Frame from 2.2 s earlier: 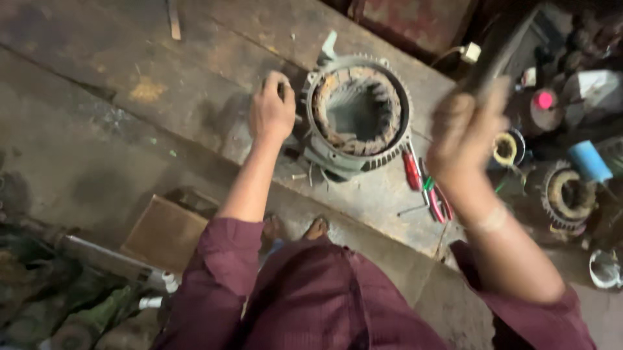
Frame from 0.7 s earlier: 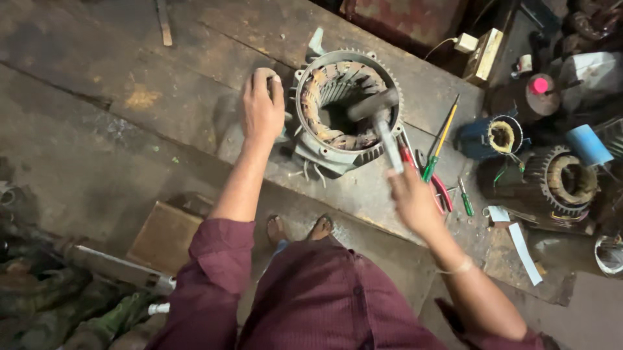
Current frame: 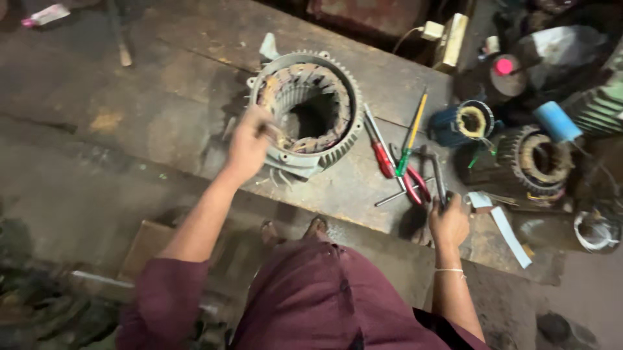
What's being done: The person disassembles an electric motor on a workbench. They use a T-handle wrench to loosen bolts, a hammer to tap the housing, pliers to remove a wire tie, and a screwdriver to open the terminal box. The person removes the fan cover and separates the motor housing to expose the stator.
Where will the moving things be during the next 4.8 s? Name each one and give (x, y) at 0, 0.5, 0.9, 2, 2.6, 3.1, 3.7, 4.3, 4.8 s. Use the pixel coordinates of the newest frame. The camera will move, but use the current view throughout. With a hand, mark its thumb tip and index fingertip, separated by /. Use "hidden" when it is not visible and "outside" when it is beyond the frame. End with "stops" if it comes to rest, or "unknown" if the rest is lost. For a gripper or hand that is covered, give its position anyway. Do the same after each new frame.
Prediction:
long red-handled screwdriver: (379, 148) (379, 149) (401, 146) (297, 144) (348, 198) (332, 196) (356, 165) (390, 159) (385, 155)
small brown insulation scrap: hidden hidden hidden (279, 88) (154, 40) (180, 77) stops
left hand: (273, 124)/(267, 120) (188, 115)/(146, 82) (293, 137)/(287, 135) (264, 104)/(277, 86) (172, 53)/(158, 22) (276, 145)/(279, 126) (306, 148)/(303, 144) (338, 147)/(325, 142) (310, 118)/(316, 102)
right hand: (435, 199)/(448, 196) (384, 166)/(391, 150) (415, 162)/(405, 153) (319, 187)/(328, 165) (384, 248)/(387, 219) (362, 230)/(364, 207) (403, 203)/(386, 179) (412, 201)/(425, 179) (419, 213)/(411, 182)

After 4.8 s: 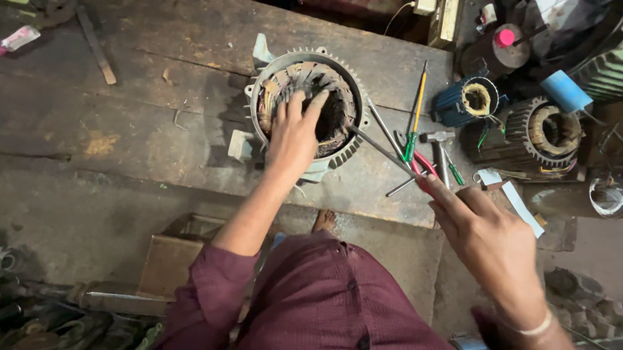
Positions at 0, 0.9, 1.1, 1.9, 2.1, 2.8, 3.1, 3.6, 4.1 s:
long red-handled screwdriver: (407, 170) (389, 184) (391, 164) (368, 181) (349, 180) (445, 185) (424, 185) (417, 188) (407, 176)
tan sleeved lead wire: hidden hidden hidden (303, 153) (304, 148) (319, 146) (331, 154) (352, 167) (373, 168)
left hand: (315, 117)/(319, 99) (252, 137)/(247, 126) (258, 106)/(245, 89) (246, 105)/(234, 91) (241, 103)/(232, 91) (315, 138)/(316, 139) (367, 94)/(361, 96) (347, 182)/(335, 182) (378, 204)/(370, 199)
right hand: (441, 211)/(429, 180) (421, 207)/(408, 180) (417, 178)/(401, 165) (408, 206)/(386, 186) (358, 199)/(358, 179) (442, 210)/(447, 197) (426, 212)/(432, 199) (422, 213)/(429, 201) (389, 207)/(402, 178)

